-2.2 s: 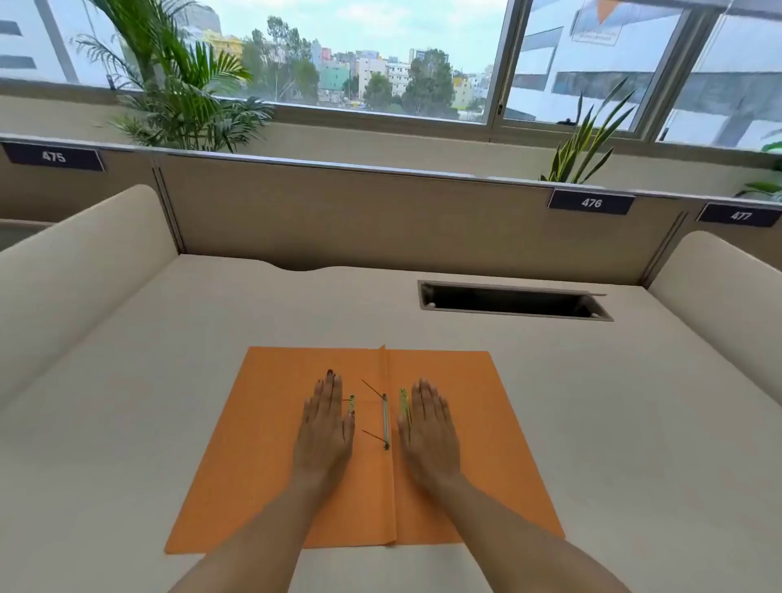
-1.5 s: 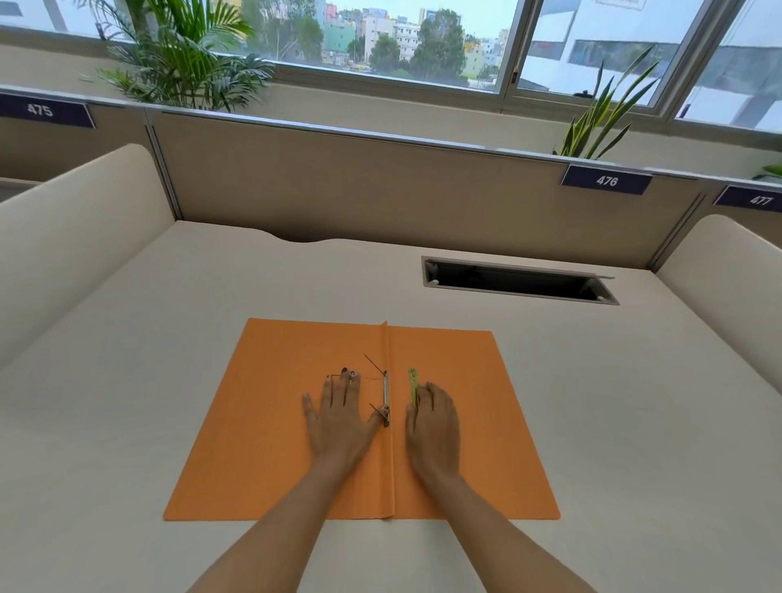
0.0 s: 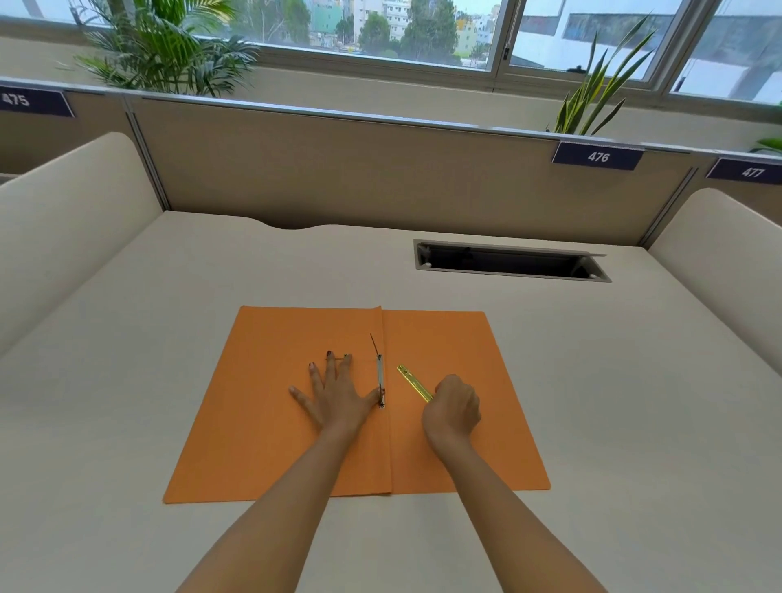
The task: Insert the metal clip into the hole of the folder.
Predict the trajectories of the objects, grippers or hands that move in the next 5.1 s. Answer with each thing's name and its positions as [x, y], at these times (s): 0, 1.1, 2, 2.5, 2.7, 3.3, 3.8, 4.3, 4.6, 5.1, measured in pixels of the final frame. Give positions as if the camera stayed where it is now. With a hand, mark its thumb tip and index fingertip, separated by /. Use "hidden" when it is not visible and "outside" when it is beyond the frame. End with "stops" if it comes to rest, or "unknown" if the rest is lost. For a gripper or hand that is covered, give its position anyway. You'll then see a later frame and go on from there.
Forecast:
gold metal clip bar: [418, 386] [417, 385] [391, 343] [381, 332] [381, 331] [384, 332] [381, 335] [385, 331] stops
left hand: [383, 385]/[345, 352] [382, 385]/[346, 352] [373, 346]/[380, 340] [376, 351]/[382, 341] stops
right hand: [449, 405]/[437, 400] [443, 406]/[435, 404] [407, 368]/[403, 372] [395, 359]/[392, 362] [395, 357]/[392, 360] [402, 360]/[397, 362] [397, 361]/[392, 365] [402, 358]/[397, 360] stops

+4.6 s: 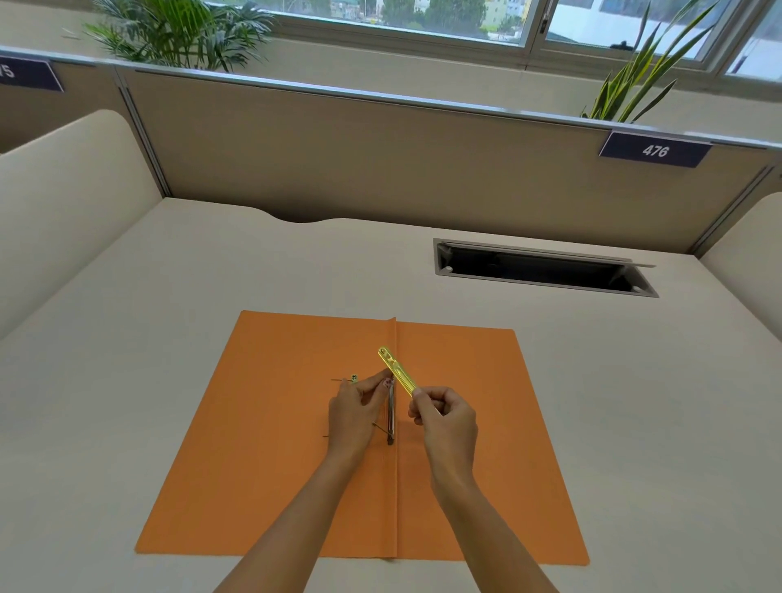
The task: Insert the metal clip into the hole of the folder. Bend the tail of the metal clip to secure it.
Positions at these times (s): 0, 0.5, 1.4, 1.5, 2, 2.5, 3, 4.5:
gold metal clip bar: [400, 373] [403, 377] [395, 392] [399, 398] [404, 395] [404, 394] [399, 398] [391, 415]
left hand: [388, 379]/[395, 366] [388, 379]/[396, 367] [371, 410]/[383, 382] [370, 417]/[380, 395] [379, 435]/[396, 434] [407, 411]/[407, 420] [403, 410]/[407, 423] [401, 420]/[396, 385]
right hand: [419, 392]/[412, 398] [422, 396]/[414, 401] [413, 401]/[409, 407] [416, 403]/[410, 408] [428, 404]/[431, 407] [428, 396]/[421, 403] [418, 406]/[413, 411] [409, 387]/[406, 384]

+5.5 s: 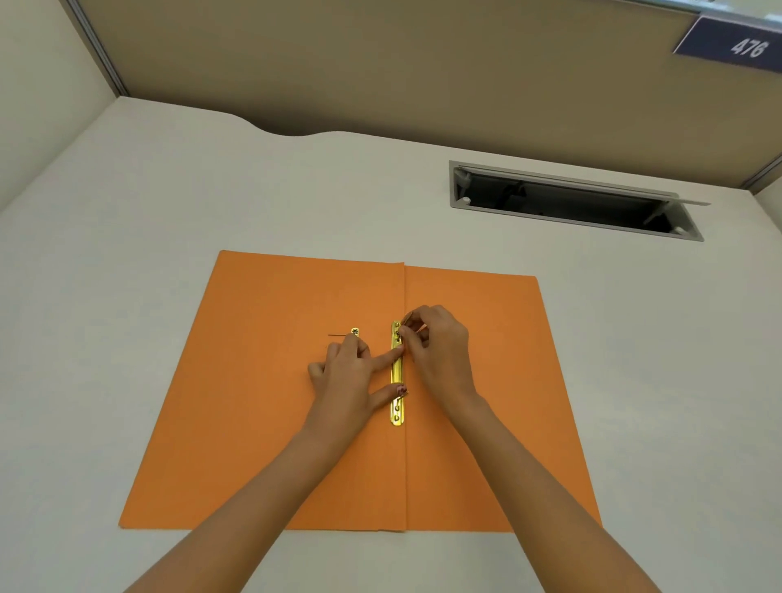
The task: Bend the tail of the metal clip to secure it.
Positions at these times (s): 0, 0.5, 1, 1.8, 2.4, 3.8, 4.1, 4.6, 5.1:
right hand: [404, 329]/[405, 326] [401, 322]/[401, 318] [405, 318]/[405, 318] [405, 304]/[399, 305] [406, 354]/[401, 379] [404, 424]/[394, 428] [408, 444]/[395, 441] [418, 440]/[404, 441] [412, 459]/[407, 444]

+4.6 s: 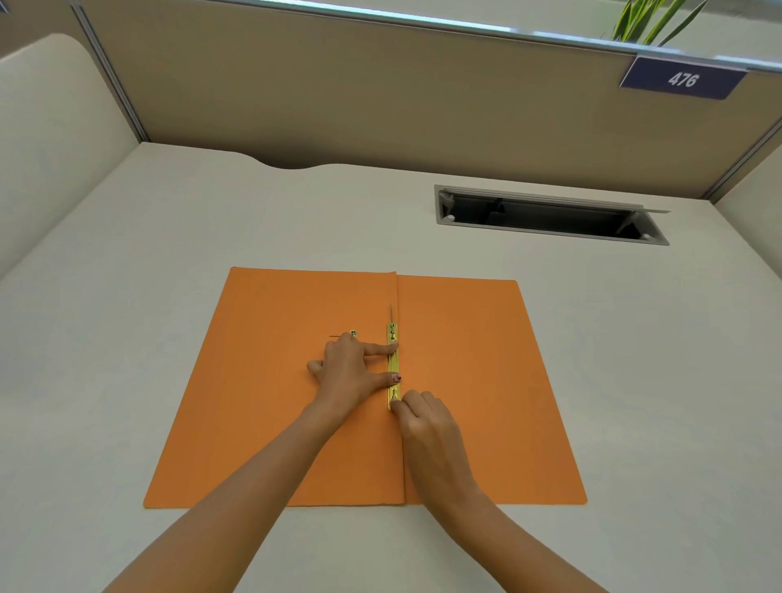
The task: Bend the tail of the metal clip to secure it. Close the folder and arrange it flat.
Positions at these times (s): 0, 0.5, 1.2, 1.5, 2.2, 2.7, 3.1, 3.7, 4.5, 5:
orange paper folder: [379, 381] [379, 381] [379, 381] [379, 381] [379, 381] [379, 381] [383, 384] [386, 400] [492, 369] [467, 381]
left hand: [405, 371]/[397, 341] [405, 372]/[398, 341] [405, 371]/[397, 341] [404, 371]/[399, 342] [387, 367]/[384, 342] [256, 403]/[203, 397] [241, 403]/[183, 392] [174, 325]/[233, 353] [430, 381]/[431, 372] [395, 398]/[361, 378]
right hand: [412, 425]/[399, 425] [408, 444]/[402, 428] [396, 419]/[388, 421] [394, 411]/[396, 386] [407, 394]/[405, 370] [395, 409]/[397, 377] [396, 409]/[398, 379] [412, 398]/[403, 382] [568, 352]/[580, 340] [520, 416]/[566, 415]

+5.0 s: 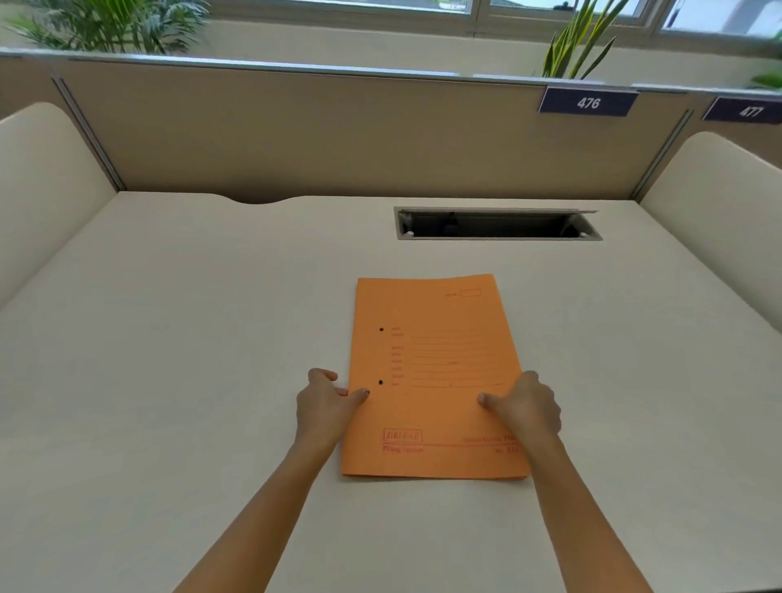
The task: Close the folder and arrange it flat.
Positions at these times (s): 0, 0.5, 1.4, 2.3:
orange paper folder: [433, 370] [393, 314] [342, 227] [340, 227]
left hand: [366, 389]/[335, 377] [326, 327]/[314, 323] [282, 243]/[279, 234] [306, 267]/[291, 250]
right hand: [480, 394]/[520, 389] [456, 329]/[473, 318] [399, 241]/[407, 226] [369, 263]/[380, 255]

